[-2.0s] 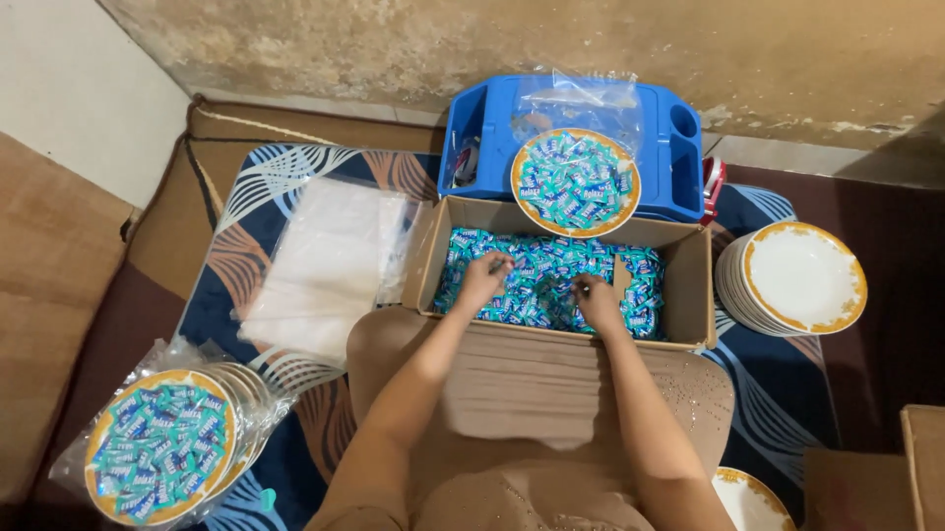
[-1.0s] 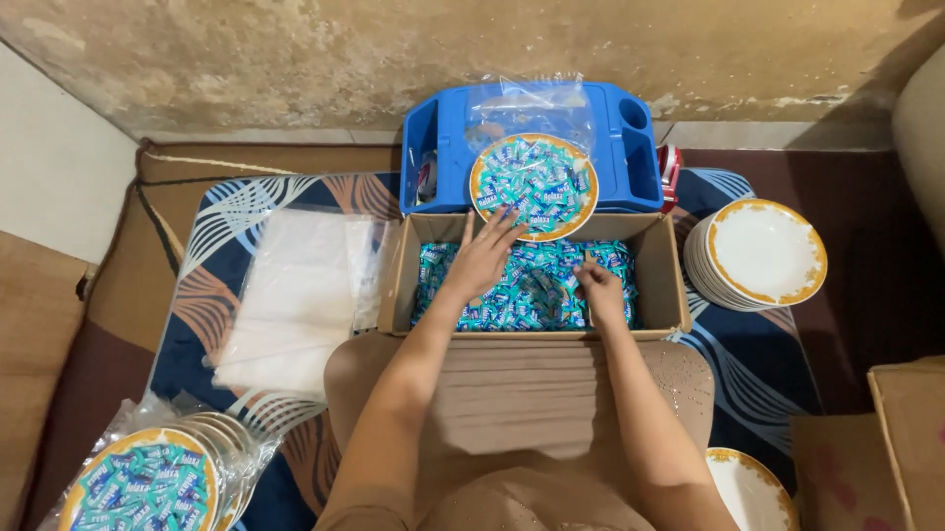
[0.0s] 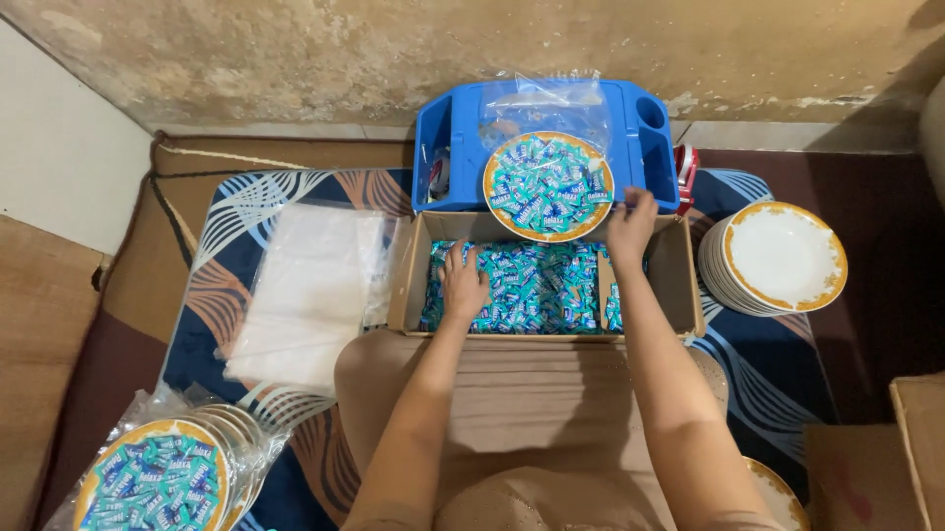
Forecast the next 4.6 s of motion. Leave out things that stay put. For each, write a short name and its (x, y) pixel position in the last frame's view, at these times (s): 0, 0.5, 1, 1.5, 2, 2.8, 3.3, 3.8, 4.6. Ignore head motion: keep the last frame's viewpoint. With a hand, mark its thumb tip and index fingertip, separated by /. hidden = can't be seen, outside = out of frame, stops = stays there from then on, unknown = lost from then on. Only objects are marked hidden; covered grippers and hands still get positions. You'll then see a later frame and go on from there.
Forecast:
blue wrapped candies: hidden hidden hidden (477, 263) (493, 229) (521, 193) hidden hidden hidden
left hand: (479, 274)/(481, 252) (500, 343)/(509, 333) (495, 292)/(500, 271) (487, 269)/(484, 253) (494, 235)/(486, 221) (530, 204)/(540, 192) (529, 207)/(516, 178) (539, 206)/(530, 178) (519, 342)/(518, 326)
right hand: (623, 204)/(628, 190) (546, 344)/(542, 329) (549, 304)/(550, 284) (565, 278)/(565, 270) (602, 210)/(605, 198) (587, 219)/(580, 202) (559, 214)/(567, 193) (555, 212)/(560, 189) (533, 342)/(530, 326)

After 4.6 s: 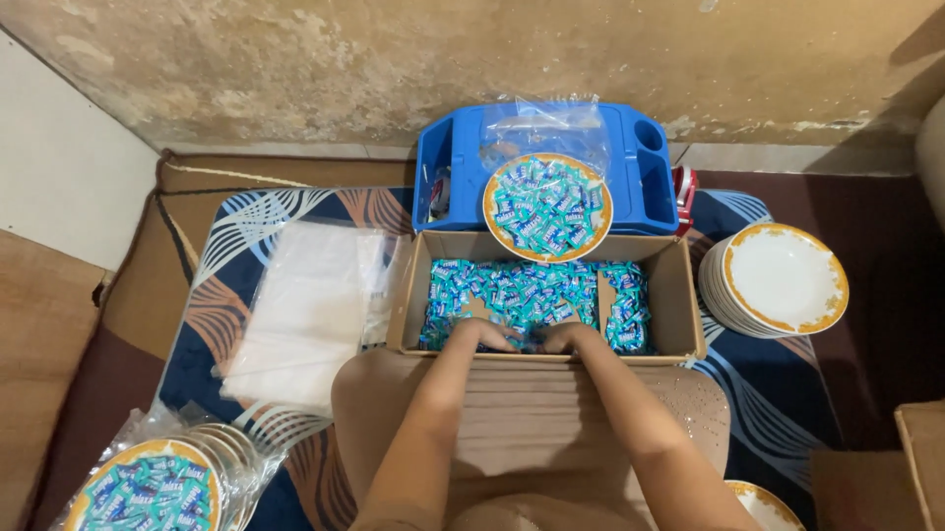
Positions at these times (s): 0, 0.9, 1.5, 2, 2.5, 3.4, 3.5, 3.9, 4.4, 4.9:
blue wrapped candy: hidden hidden (480, 283) (470, 274) (473, 272) (520, 217) (523, 213) hidden hidden hidden
blue wrapped candy: hidden hidden (580, 283) (596, 225) (612, 192) hidden hidden hidden hidden hidden
left hand: (519, 357)/(520, 340) (496, 298)/(500, 267) (487, 282)/(487, 274) (475, 277)/(470, 268) (477, 277)/(471, 266) (523, 226)/(525, 212) (519, 222)/(530, 208) (521, 227)/(513, 203) (535, 225)/(522, 200) (524, 213)/(511, 192)
right hand: (534, 357)/(531, 340) (566, 296)/(564, 273) (576, 286)/(576, 273) (590, 226)/(586, 217) (614, 198)/(615, 184) (570, 217)/(570, 208) (581, 214)/(583, 202) (557, 231)/(562, 209) (575, 217)/(585, 204) (566, 207)/(577, 192)

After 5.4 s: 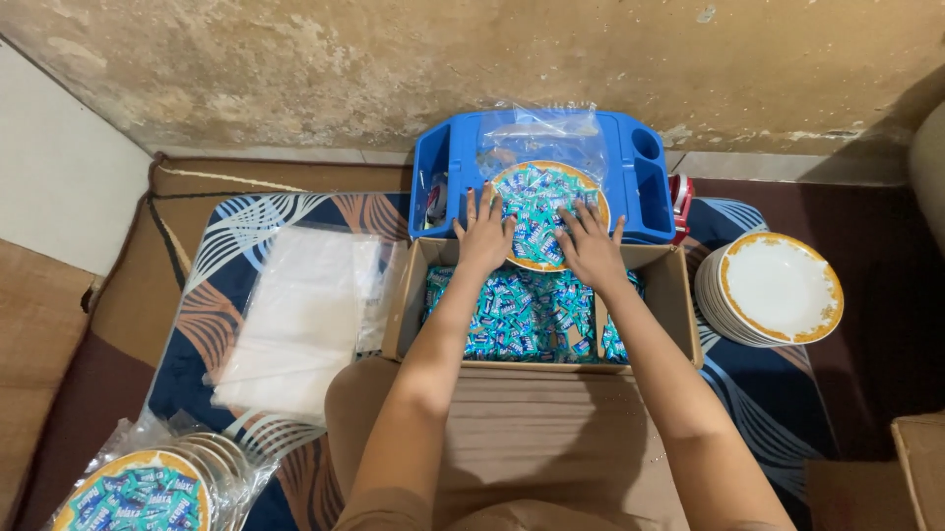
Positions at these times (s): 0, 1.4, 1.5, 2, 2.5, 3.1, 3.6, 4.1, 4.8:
orange-rimmed plate of blue candies: (546, 215) (542, 221) (548, 218) (544, 208) (550, 212) (560, 207) (575, 200) (573, 201) (549, 187)
clear plastic bag: (542, 153) (536, 164) (540, 165) (539, 158) (546, 170) (557, 215) (573, 228) (569, 242) (546, 233)
left hand: (511, 216)/(501, 199) (498, 239)/(486, 222) (506, 245)/(497, 227) (489, 231)/(485, 217) (480, 247)/(482, 244) (486, 253)/(486, 262) (499, 286)/(501, 291) (502, 315)/(499, 321) (488, 311)/(486, 310)
right hand: (557, 229)/(560, 211) (575, 249)/(587, 245) (574, 248)/(593, 245) (565, 243)/(569, 249) (558, 249)/(582, 250) (564, 246)/(592, 246) (574, 238)/(604, 233) (574, 239)/(599, 234) (590, 332)/(588, 323)

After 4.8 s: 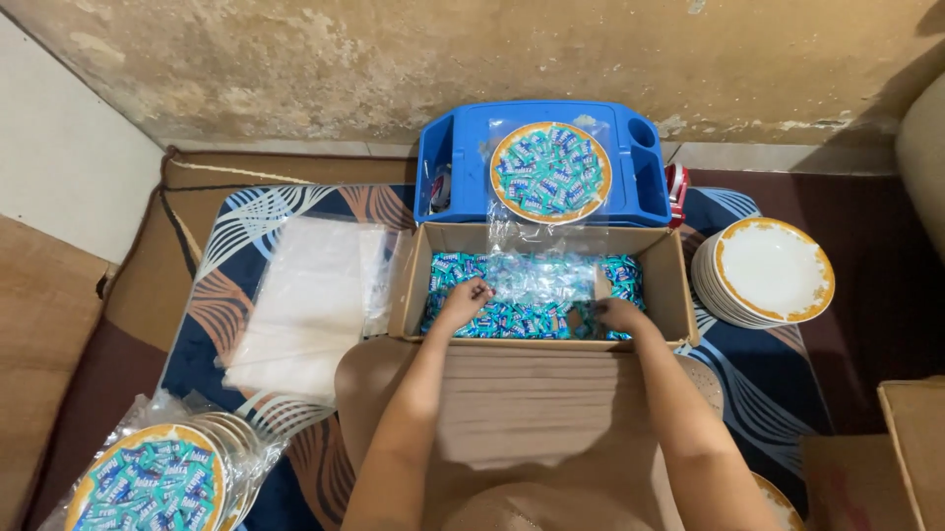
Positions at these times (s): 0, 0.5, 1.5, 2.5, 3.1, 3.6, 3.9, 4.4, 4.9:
orange-rimmed plate of blue candies: (551, 173) (551, 173) (551, 173) (551, 173) (545, 168) (540, 187) (541, 192) (542, 197) (541, 200)
left hand: (493, 294)/(491, 293) (499, 303)/(498, 306) (495, 297)/(494, 297) (497, 292)/(487, 282) (489, 224)/(490, 225) (481, 238)/(479, 235) (482, 227)/(483, 238) (470, 231)/(457, 241) (515, 228)/(507, 230)
right hand: (593, 316)/(591, 307) (601, 273)/(601, 277) (593, 301)/(594, 301) (623, 276)/(618, 274) (604, 218)/(606, 220) (608, 235)/(609, 235) (606, 219)/(611, 229) (600, 231)/(598, 242) (596, 239)/(596, 245)

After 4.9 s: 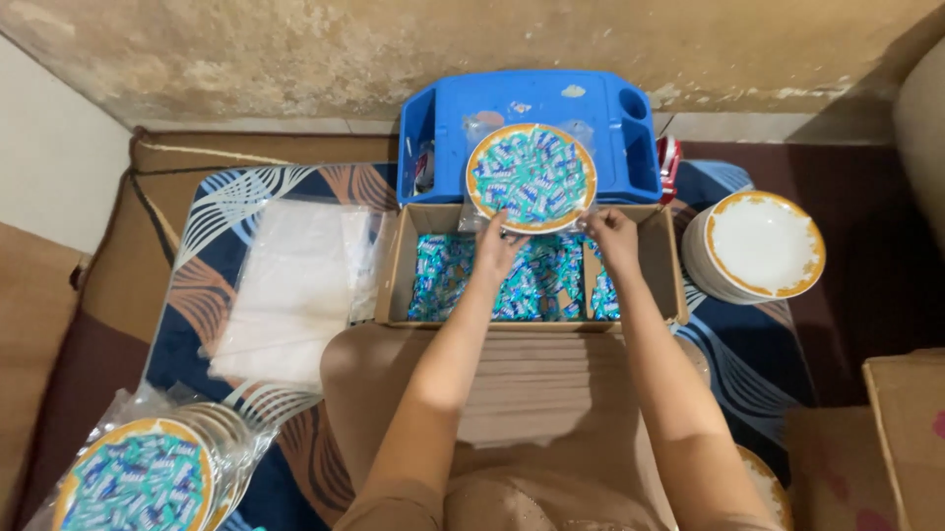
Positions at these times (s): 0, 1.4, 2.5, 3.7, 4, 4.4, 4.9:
orange-rimmed plate of blue candies: (532, 178) (338, 259) (114, 489) (132, 469) stops
clear plastic bag: (530, 178) (336, 261) (95, 506) (133, 458) stops
empty white orange-rimmed plate: (765, 245) (765, 245) hidden (803, 239) (800, 243) (782, 237) (775, 223)
left hand: (504, 208)/(497, 209) (250, 301)/(248, 276) outside (638, 238)/(636, 199) (772, 239)/(762, 198) (770, 241)/(758, 230) (756, 250)/(739, 226)
right hand: (588, 218)/(588, 225) (401, 247)/(398, 219) (180, 435)/(155, 383) (764, 265)/(767, 248) (808, 287)/(831, 289) (800, 275)/(818, 291) (784, 258)/(809, 272)

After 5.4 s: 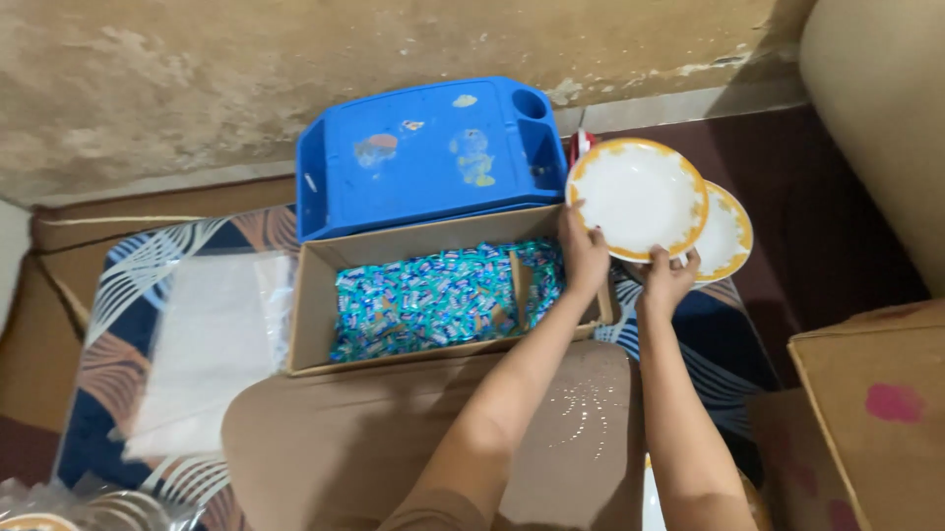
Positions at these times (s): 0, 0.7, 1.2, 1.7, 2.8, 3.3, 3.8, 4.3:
empty white orange-rimmed plate: (636, 199) (437, 195) (423, 192) stops
clear plastic bag: hidden hidden hidden (199, 350) (185, 340) (168, 249) (323, 200) (415, 196)
left hand: (599, 235)/(586, 202) (406, 240)/(369, 220) (273, 262)/(242, 249) (241, 365)/(222, 354) (182, 361)/(187, 365) (175, 331)/(191, 320) (295, 293)/(286, 278) (394, 290)/(392, 273)
right hand: (660, 245)/(690, 243) (492, 209)/(505, 204) (347, 273)/(338, 267) (220, 291)/(211, 286) (215, 310)/(208, 307) (197, 297)/(223, 224) (399, 211)/(404, 206) (441, 275)/(445, 284)

